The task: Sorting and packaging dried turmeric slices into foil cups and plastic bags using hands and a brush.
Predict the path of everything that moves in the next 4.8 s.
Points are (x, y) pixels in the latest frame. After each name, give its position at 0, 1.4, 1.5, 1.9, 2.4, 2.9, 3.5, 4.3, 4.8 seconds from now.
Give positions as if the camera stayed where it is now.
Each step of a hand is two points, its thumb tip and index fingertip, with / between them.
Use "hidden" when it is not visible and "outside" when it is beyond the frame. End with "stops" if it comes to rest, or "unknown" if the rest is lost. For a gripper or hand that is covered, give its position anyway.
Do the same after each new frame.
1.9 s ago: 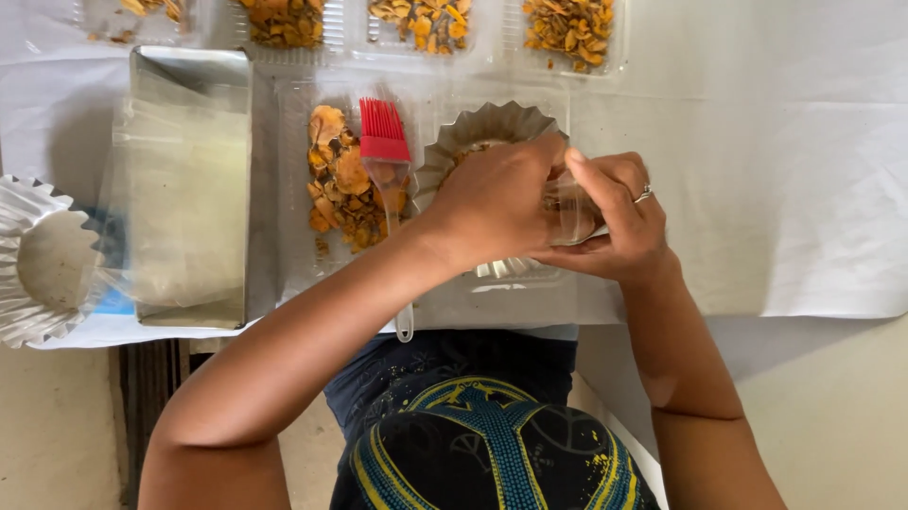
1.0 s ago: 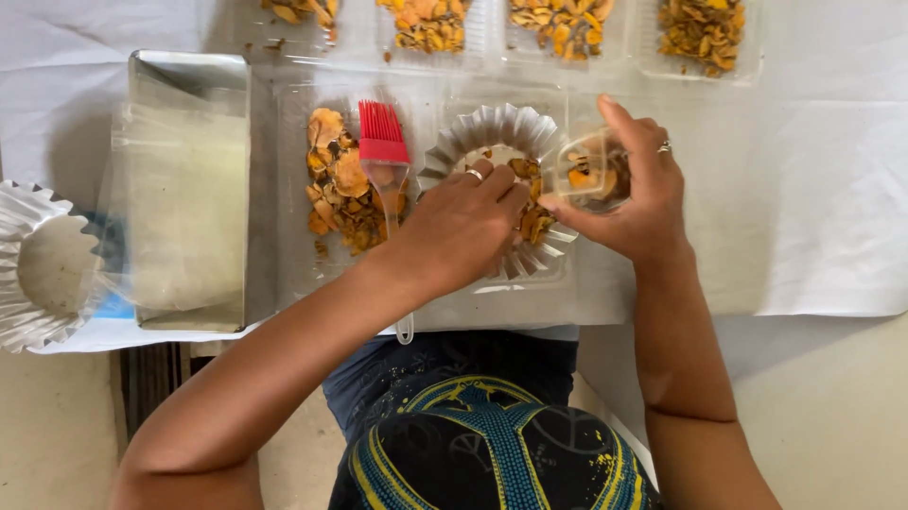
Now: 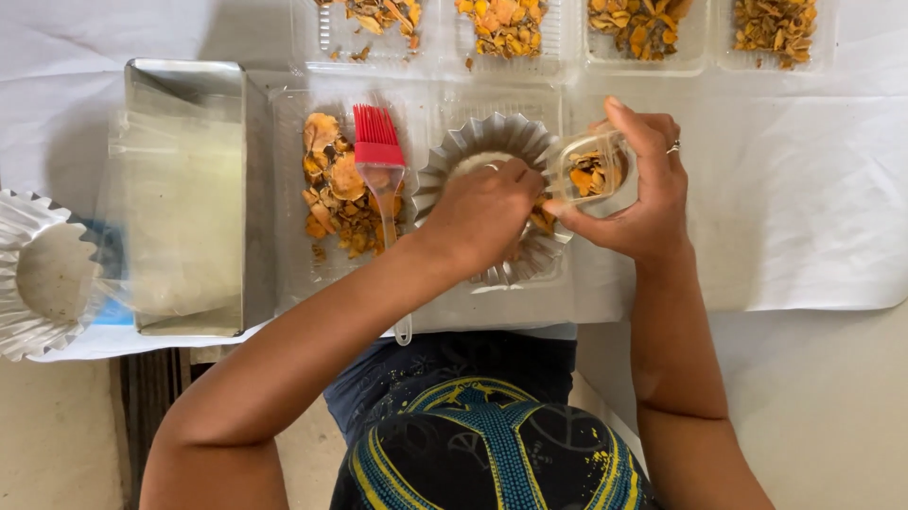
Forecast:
small clear zip bag: (593, 169) (573, 184) (575, 184) (566, 196) (565, 200) (568, 205) (577, 203) (576, 197) (642, 167)
bunch of dried turmeric slices: (541, 215) (555, 180) (560, 183) (558, 203) (559, 203) (568, 202) (580, 201) (576, 192) (637, 169)
left hand: (507, 241)/(528, 196) (533, 160)/(566, 148) (540, 167)/(572, 144) (542, 190)/(531, 188) (534, 200)/(530, 199) (566, 218)/(544, 200) (584, 219)/(565, 193) (572, 207)/(564, 195) (523, 177)/(533, 164)
right hand: (545, 196)/(613, 108) (521, 220)/(605, 108) (527, 222)/(612, 107) (514, 242)/(591, 132) (515, 234)/(583, 134) (513, 237)/(582, 136) (521, 240)/(598, 135) (527, 252)/(596, 139) (586, 215)/(697, 91)

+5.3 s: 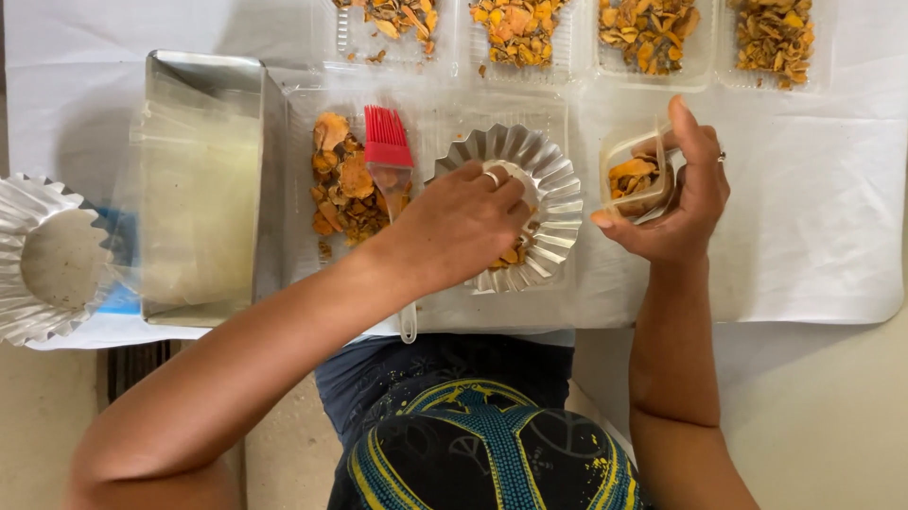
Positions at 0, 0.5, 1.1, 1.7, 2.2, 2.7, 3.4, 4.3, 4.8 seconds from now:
small clear zip bag: (637, 178) (624, 184) (602, 191) (583, 193) (582, 197) (595, 204) (597, 206) (623, 179) (609, 182)
bunch of dried turmeric slices: (633, 177) (617, 184) (599, 194) (580, 195) (576, 202) (588, 207) (593, 202) (619, 177) (604, 180)
left hand: (506, 217)/(513, 213) (511, 226)/(524, 221) (496, 206)/(521, 197) (539, 186)/(531, 204) (540, 195)/(548, 140) (567, 205)/(554, 203) (591, 216)/(566, 198) (485, 226)/(504, 210) (456, 247)/(514, 217)
right hand: (582, 215)/(679, 108) (570, 225)/(655, 115) (557, 226)/(627, 132) (530, 223)/(595, 140) (531, 247)/(609, 146) (536, 233)/(619, 150) (534, 213)/(615, 147) (564, 212)/(681, 112) (552, 216)/(652, 117)

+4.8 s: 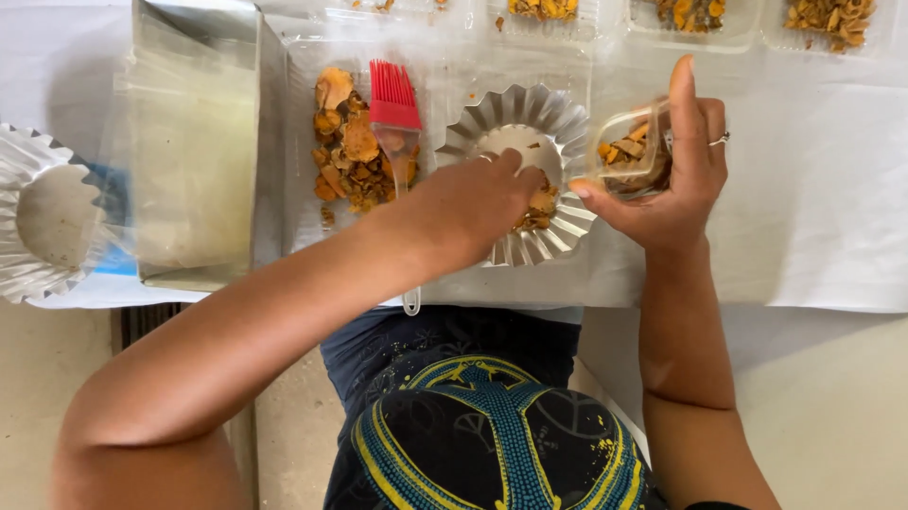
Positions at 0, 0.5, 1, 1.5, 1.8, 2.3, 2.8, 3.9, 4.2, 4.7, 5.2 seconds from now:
small clear zip bag: (633, 152) (635, 149) (622, 156) (610, 158) (612, 156) (602, 164) (628, 155) (638, 146) (634, 146) stops
bunch of dried turmeric slices: (627, 149) (630, 146) (619, 156) (604, 161) (606, 157) (596, 169) (632, 155) (636, 145) (630, 145) stops
left hand: (463, 219)/(526, 189) (523, 202)/(546, 192) (527, 207)/(529, 220) (570, 153)/(585, 160) (579, 136)/(608, 132) (561, 156)/(549, 169) (616, 171)/(610, 154) (521, 181)/(540, 156) (501, 209)/(530, 193) (546, 234)/(546, 180) (537, 192)/(542, 194)
right hand: (567, 188)/(687, 77) (573, 179)/(692, 70) (558, 193)/(676, 81) (537, 187)/(659, 99) (551, 168)/(657, 94) (542, 182)/(642, 105) (556, 162)/(682, 98) (573, 171)/(707, 73) (569, 173)/(700, 75) (565, 177)/(689, 79) (564, 176)/(686, 79)

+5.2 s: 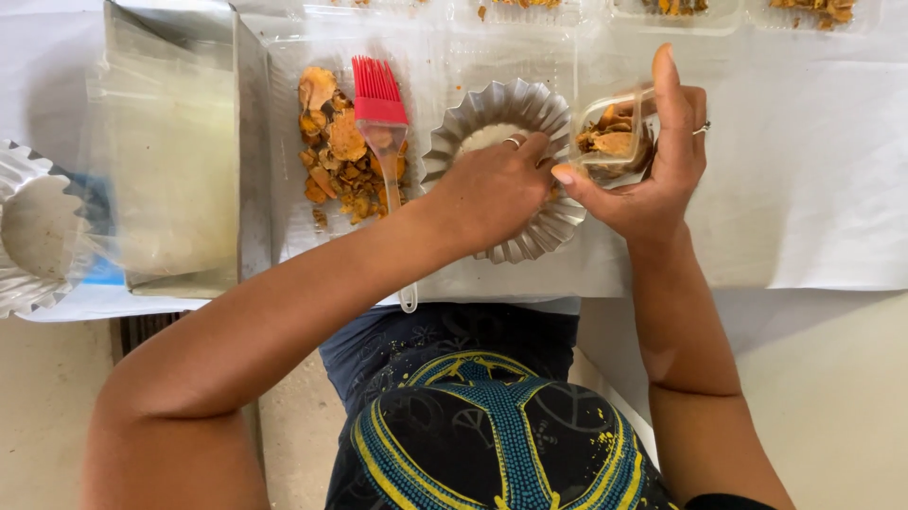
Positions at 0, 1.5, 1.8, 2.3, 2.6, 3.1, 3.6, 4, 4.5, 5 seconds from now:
small clear zip bag: (614, 135) (622, 146) (661, 121) (639, 130) (638, 130) (633, 133) (622, 139) (624, 157) (618, 141) (762, 103)
bunch of dried turmeric slices: (611, 133) (616, 148) (655, 119) (636, 126) (635, 126) (630, 130) (618, 137) (620, 154) (615, 141) (725, 120)
left hand: (527, 184)/(532, 186) (570, 123)/(606, 110) (487, 173)/(510, 167) (519, 160)/(525, 162) (505, 181)/(513, 181) (514, 198)/(519, 207) (543, 126)/(552, 130) (585, 152)/(653, 109) (567, 111)/(556, 109) (527, 188)/(561, 190)
right hand: (550, 167)/(669, 62) (563, 151)/(668, 75) (600, 149)/(753, 42) (580, 155)/(716, 52) (578, 158)/(715, 50) (573, 158)/(705, 54) (561, 168)/(687, 63) (570, 153)/(670, 78) (562, 181)/(684, 63) (743, 151)/(883, 5)

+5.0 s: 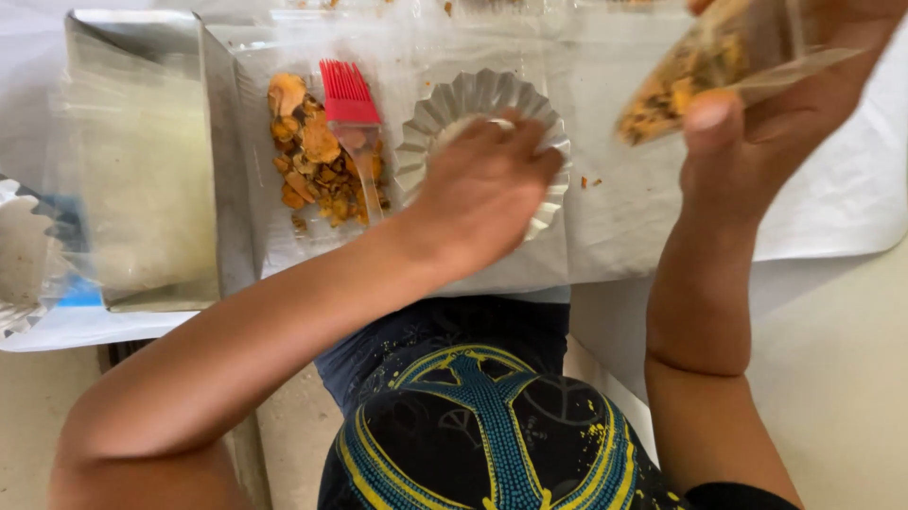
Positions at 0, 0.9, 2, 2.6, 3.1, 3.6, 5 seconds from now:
small clear zip bag: (717, 68) (799, 116) (791, 142) (759, 150) (665, 145) (560, 177) (517, 201)
bunch of dried turmeric slices: (684, 88) (784, 115) (780, 141) (747, 150) (658, 149) (553, 181) (520, 210)
left hand: (504, 176)/(537, 176) (582, 183)/(580, 197) (629, 127)/(637, 118) (585, 192)/(584, 201) (614, 135)/(621, 134) (482, 188)/(498, 194) (481, 165)/(484, 177)
right hand: (702, 115)/outside (724, 162)/(899, 56) (716, 171)/(888, 85) (688, 178)/(839, 91) (601, 145)/(732, 73) (624, 216)/(635, 64) (564, 158)/(554, 161)

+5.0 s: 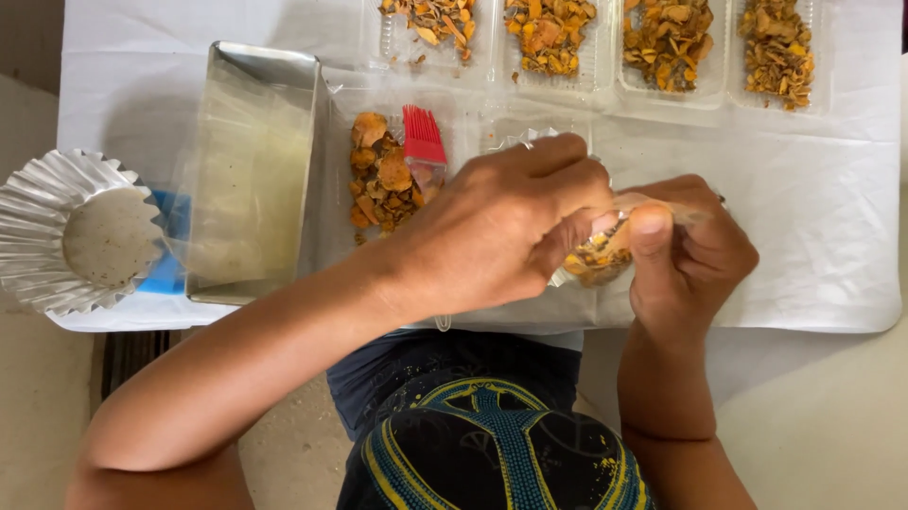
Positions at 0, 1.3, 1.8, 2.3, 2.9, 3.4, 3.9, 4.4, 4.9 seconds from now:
small clear zip bag: (602, 244) hidden outside outside outside hidden hidden hidden hidden
fluted foil cup: (528, 139) (528, 139) (537, 206) (700, 203) (730, 213) (740, 227) (729, 219) stops
red silicone brush with clear handle: (427, 173) (427, 173) (427, 173) (427, 173) (427, 173) (427, 173) (427, 173) (459, 195) (412, 230)
bunch of dried turmeric slices: (599, 252) hidden outside outside hidden hidden hidden hidden hidden
right hand: (646, 214)/(625, 216) (682, 215)/(680, 210) (605, 227)/(616, 217) (763, 237)/(772, 237) (794, 245)/(789, 244) (804, 258)/(799, 257) (795, 225)/(800, 214) (543, 169)/(533, 159) (455, 217)/(456, 208)

